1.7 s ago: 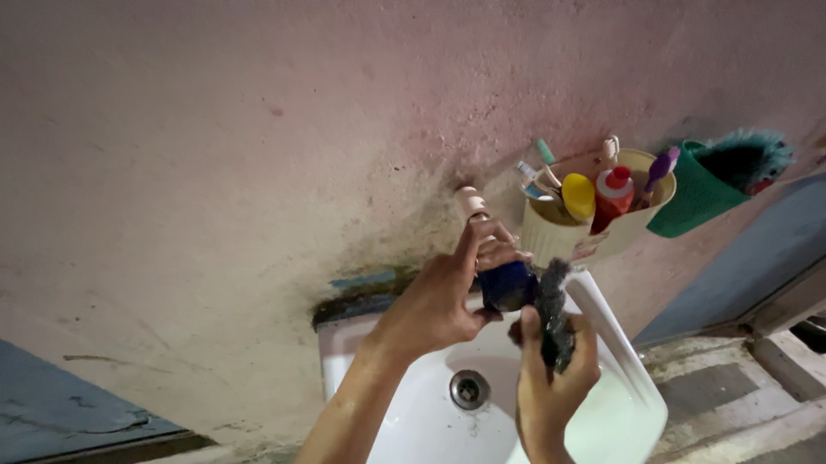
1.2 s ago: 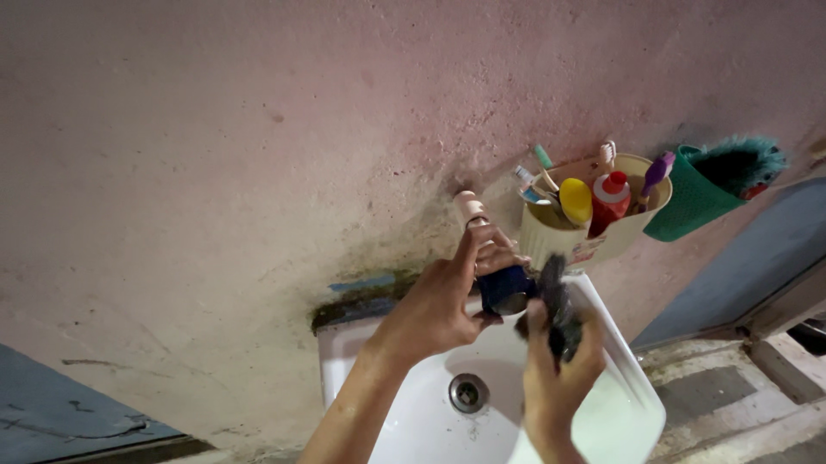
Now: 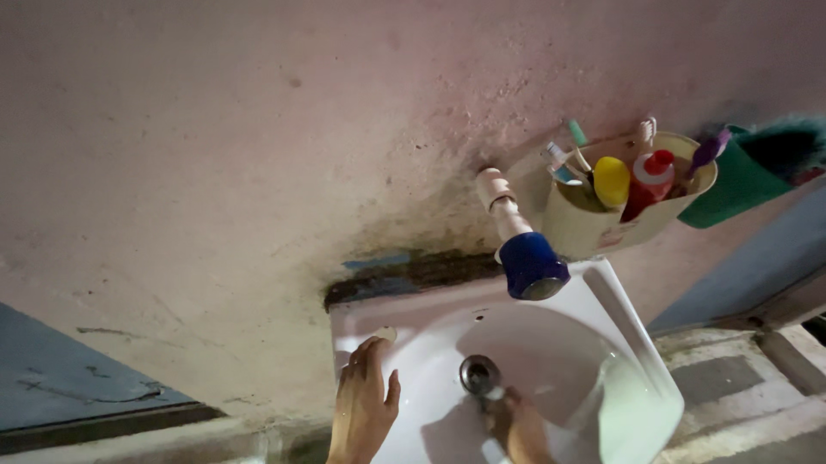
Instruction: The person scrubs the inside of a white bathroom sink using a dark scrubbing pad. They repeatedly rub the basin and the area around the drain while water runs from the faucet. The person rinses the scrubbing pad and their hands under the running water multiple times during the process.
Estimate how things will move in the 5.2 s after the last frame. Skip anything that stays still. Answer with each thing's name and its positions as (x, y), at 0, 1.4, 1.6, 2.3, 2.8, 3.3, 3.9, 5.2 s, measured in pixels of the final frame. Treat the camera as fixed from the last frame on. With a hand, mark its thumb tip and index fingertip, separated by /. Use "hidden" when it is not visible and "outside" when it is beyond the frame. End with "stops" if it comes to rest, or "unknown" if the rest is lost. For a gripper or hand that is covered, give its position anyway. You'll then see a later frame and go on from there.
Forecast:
dark scrubbing pad: (492, 403) (495, 385) (556, 323) (590, 293) stops
left hand: (394, 375)/(381, 341) (418, 373)/(416, 347) (447, 357)/(436, 322) (563, 297)/(606, 254) (582, 270)/(542, 238) (593, 302)/(552, 254) (432, 338)/(410, 322) (439, 409)/(435, 369)
right hand: (489, 422)/(488, 412) (510, 401)/(507, 396) (564, 350)/(566, 335) (497, 311)/(494, 293) (513, 273)/(496, 259) (517, 276)/(494, 265) (531, 341)/(528, 349) (454, 404)/(465, 381)

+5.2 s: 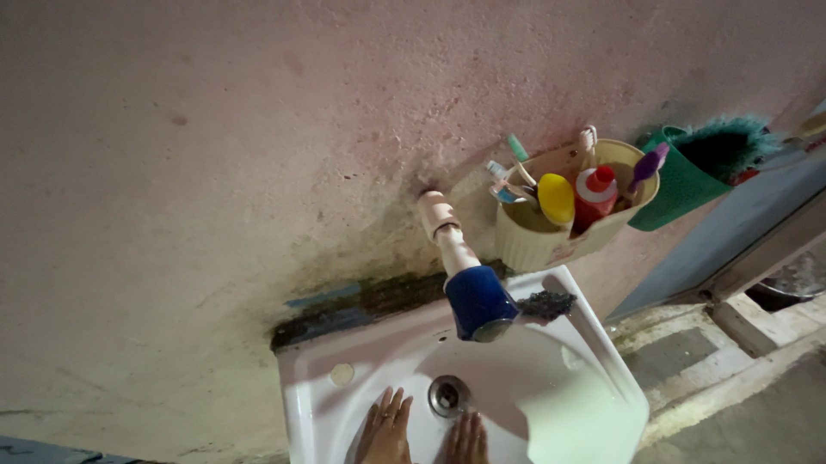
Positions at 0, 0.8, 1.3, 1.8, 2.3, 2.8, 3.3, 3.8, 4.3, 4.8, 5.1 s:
blue faucet knob: (480, 304) (480, 304) (480, 304) (509, 321) (504, 313) (479, 311) (479, 311) (499, 292) (486, 307) (467, 286) (487, 295)
left hand: (415, 437)/(408, 394) (405, 440)/(407, 399) (409, 355)/(410, 324) (540, 310)/(540, 281) (528, 325)/(519, 295) (434, 221)/(432, 210) (445, 200)/(440, 177) (527, 287)/(445, 213) (501, 324)/(458, 287) (597, 349)/(546, 329) (423, 225)/(440, 227)
right hand: (430, 429)/(441, 403) (419, 441)/(433, 403) (459, 421)/(464, 394) (468, 312)/(451, 309) (480, 297)/(464, 294) (552, 212)/(533, 212) (501, 175)/(458, 183) (489, 276)/(466, 269) (486, 300)/(466, 292) (519, 278)/(500, 270) (536, 223)/(510, 220)

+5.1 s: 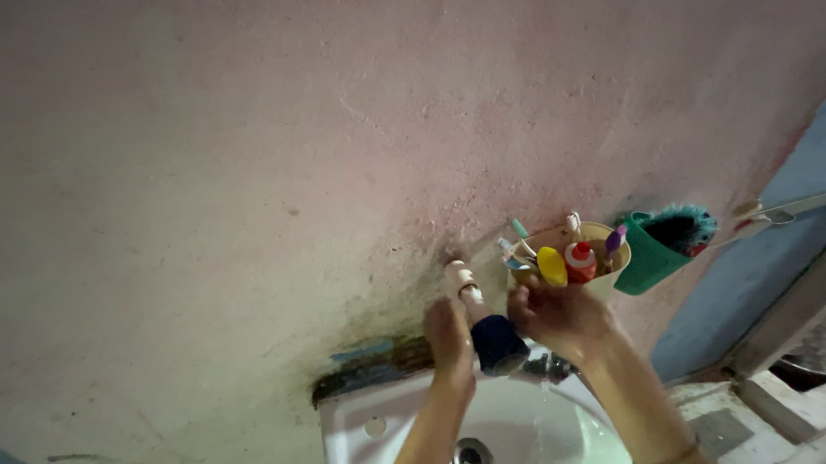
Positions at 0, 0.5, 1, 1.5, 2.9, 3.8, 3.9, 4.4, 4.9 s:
blue faucet knob: (498, 344) (498, 344) (504, 342) (505, 328) hidden (510, 353) stops
left hand: (448, 290)/(460, 292) (478, 291)/(483, 309) (500, 323)/(444, 314) (529, 328)/(447, 290) (477, 294)/(486, 312) (393, 396)/(393, 426) (383, 422)/(375, 435) (416, 441)/(394, 414) outside/(347, 437)
right hand: (535, 286)/(515, 285) (535, 292)/(520, 288) (501, 351)/(488, 351) (491, 356)/(478, 355) (492, 304)/(485, 306) (640, 379)/(576, 388) (683, 358)/(605, 366) (567, 426)/(561, 400) (662, 409)/(595, 386)

